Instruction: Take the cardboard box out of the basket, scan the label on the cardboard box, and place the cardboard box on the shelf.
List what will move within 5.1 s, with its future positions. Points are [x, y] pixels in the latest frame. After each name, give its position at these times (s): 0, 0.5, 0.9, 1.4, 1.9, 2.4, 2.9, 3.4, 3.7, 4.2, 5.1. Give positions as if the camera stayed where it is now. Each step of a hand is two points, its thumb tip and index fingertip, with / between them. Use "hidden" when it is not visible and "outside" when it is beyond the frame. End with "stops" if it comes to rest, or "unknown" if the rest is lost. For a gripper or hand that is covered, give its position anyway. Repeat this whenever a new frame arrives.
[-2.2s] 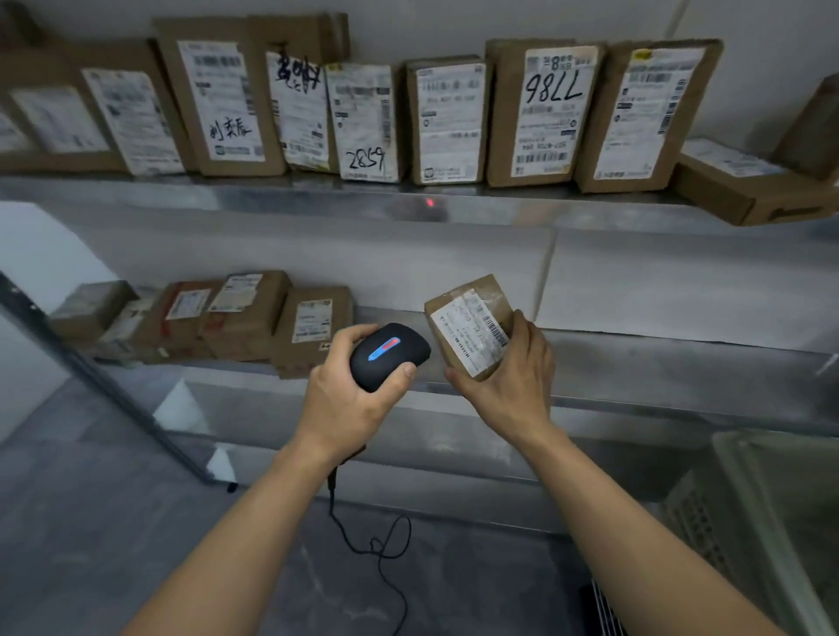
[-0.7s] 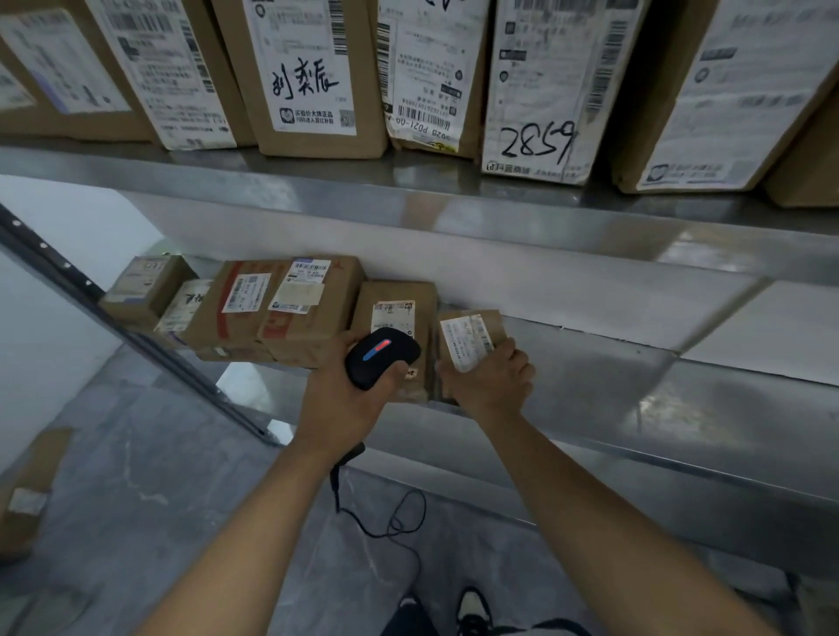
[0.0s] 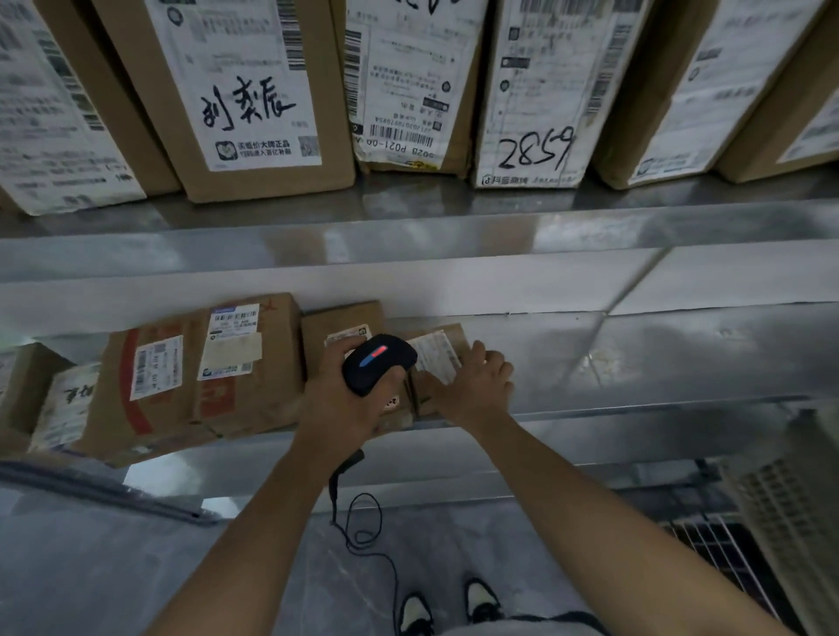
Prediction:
black handheld barcode scanner: [378, 363] [520, 370] [798, 439] outside outside outside outside outside outside outside outside
left hand: [393, 371]/[363, 343] [538, 385]/[517, 348] [832, 471]/[788, 412] outside outside outside outside outside outside outside outside
right hand: [421, 369]/[475, 345] [579, 403]/[626, 391] outside outside outside outside outside outside outside outside outside

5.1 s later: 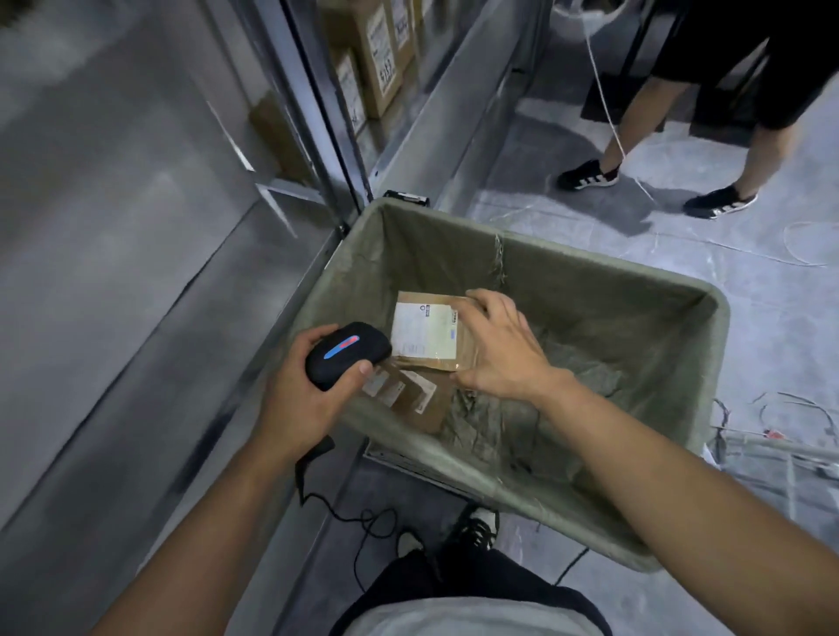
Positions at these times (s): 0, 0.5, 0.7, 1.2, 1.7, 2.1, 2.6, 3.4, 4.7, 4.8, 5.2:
black handheld barcode scanner: [347, 354] [182, 420] [117, 465] outside outside outside outside outside outside outside outside
small cardboard box with white and yellowish label: [431, 330] [294, 340] [230, 346] [94, 430] [44, 534] outside outside outside outside stops
left hand: [369, 366]/[341, 330] [215, 441]/[167, 394] [155, 479]/[98, 444] outside outside outside outside outside outside outside outside
right hand: [446, 374]/[453, 299] [322, 385]/[315, 289] [268, 399]/[252, 295] [157, 470]/[120, 372] [134, 569]/[62, 466] outside/[27, 573] outside outside outside outside outside

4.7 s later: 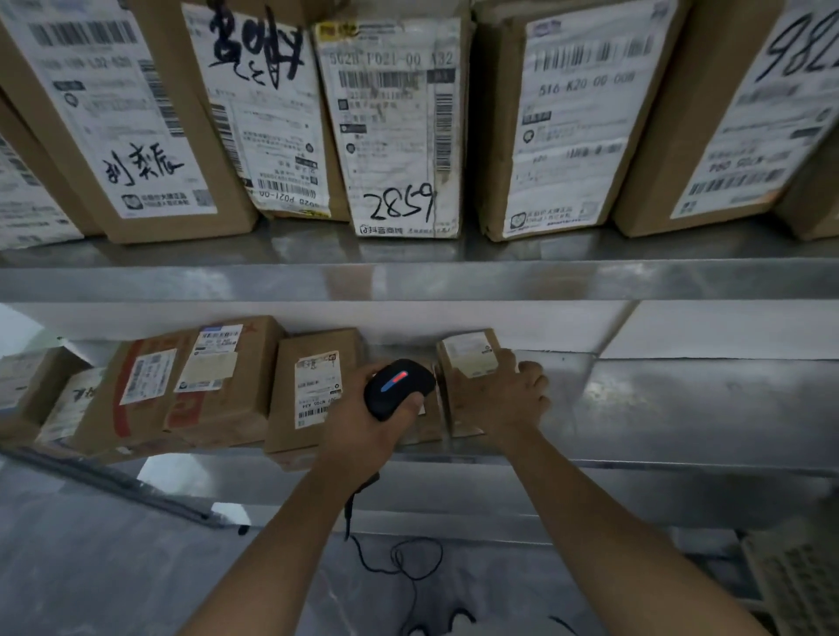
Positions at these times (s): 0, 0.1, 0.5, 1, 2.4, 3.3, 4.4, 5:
black handheld barcode scanner: [399, 388] [403, 382] [441, 391] [602, 468] outside outside outside outside
left hand: [415, 397]/[389, 367] [419, 392]/[394, 362] [459, 402]/[439, 367] [620, 497]/[605, 444] outside outside outside outside
right hand: [448, 366]/[500, 357] [454, 369]/[501, 357] [499, 395]/[548, 375] [669, 500]/[731, 498] outside outside outside outside

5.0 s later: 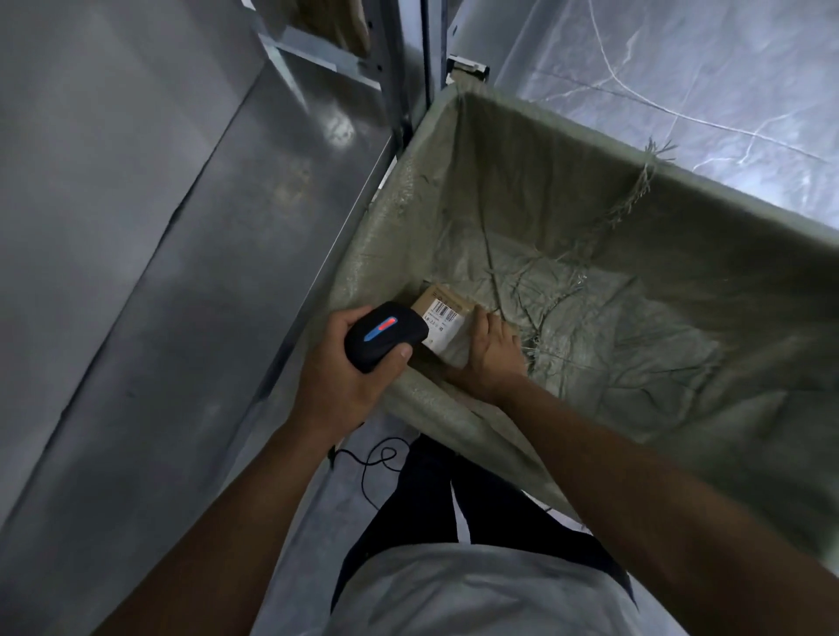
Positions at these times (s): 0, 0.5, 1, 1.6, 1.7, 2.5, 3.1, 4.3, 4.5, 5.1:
black handheld barcode scanner: [385, 336] [389, 311] [367, 335] [132, 586] [93, 622] outside outside outside outside outside
narrow taped cardboard box with barcode label: [447, 324] [476, 264] [471, 250] [249, 386] [227, 408] outside outside outside outside outside
left hand: [403, 350]/[372, 311] [411, 330]/[376, 284] [410, 354]/[333, 294] [221, 574]/[46, 572] [182, 610]/[1, 610] outside outside outside outside outside
right hand: [429, 363]/[483, 305] [473, 316]/[533, 222] [481, 316]/[542, 167] [324, 436]/[300, 276] [307, 454]/[271, 304] outside outside outside outside outside

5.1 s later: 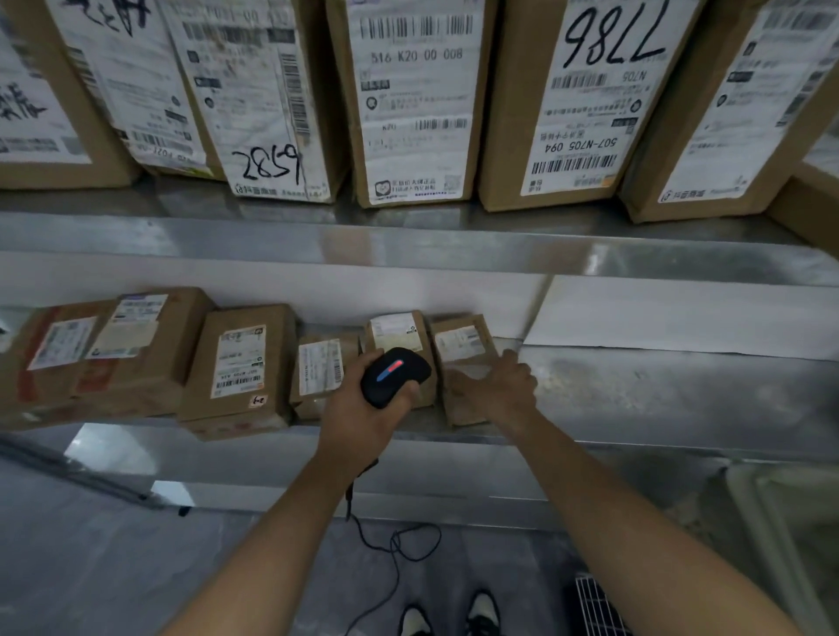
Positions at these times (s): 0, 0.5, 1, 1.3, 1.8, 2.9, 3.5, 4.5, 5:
black handheld barcode scanner: [393, 375] [413, 366] [488, 383] [571, 412] [816, 526] outside outside outside outside
flat cardboard box marked 7786: outside outside outside outside outside outside [797, 613] [738, 594] [751, 599]
left hand: [414, 386]/[383, 354] [429, 376]/[402, 344] [504, 395]/[487, 361] [588, 429]/[571, 391] outside/[822, 499] outside outside outside outside
right hand: [446, 370]/[501, 357] [464, 364]/[499, 341] [529, 396]/[564, 365] [606, 436]/[647, 405] outside outside outside [729, 631]/[799, 633] outside/[813, 635]

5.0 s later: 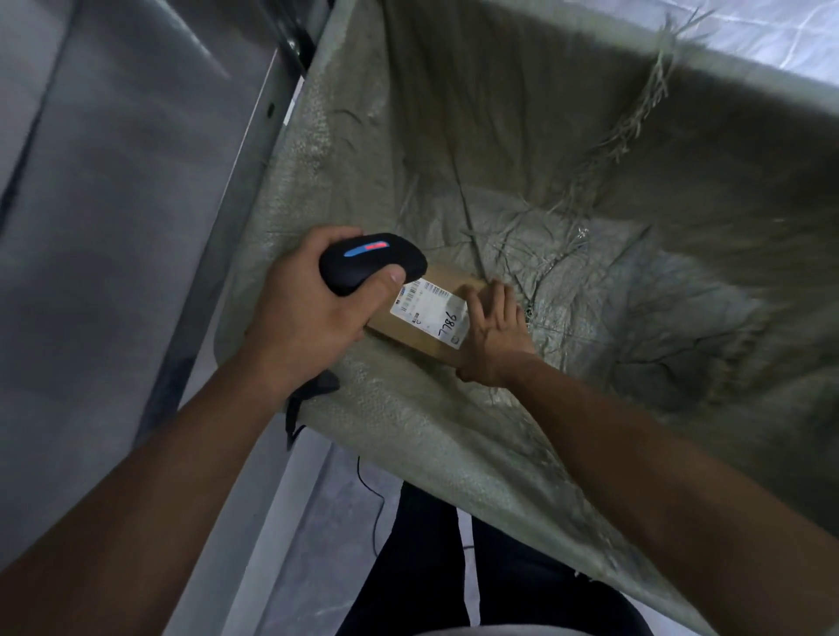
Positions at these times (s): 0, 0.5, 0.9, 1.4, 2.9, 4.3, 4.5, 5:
black handheld barcode scanner: [371, 261] [344, 292] [281, 355] [213, 385] outside outside outside outside
flat cardboard box marked 7786: [430, 312] [480, 264] [480, 222] [441, 254] outside outside outside outside
left hand: [398, 265]/[362, 231] [370, 305]/[334, 256] [326, 393]/[277, 268] [309, 451]/[156, 276] outside outside outside outside
right hand: [455, 375]/[473, 284] [490, 373]/[540, 243] [504, 390]/[609, 179] [478, 452]/[619, 165] outside outside outside outside

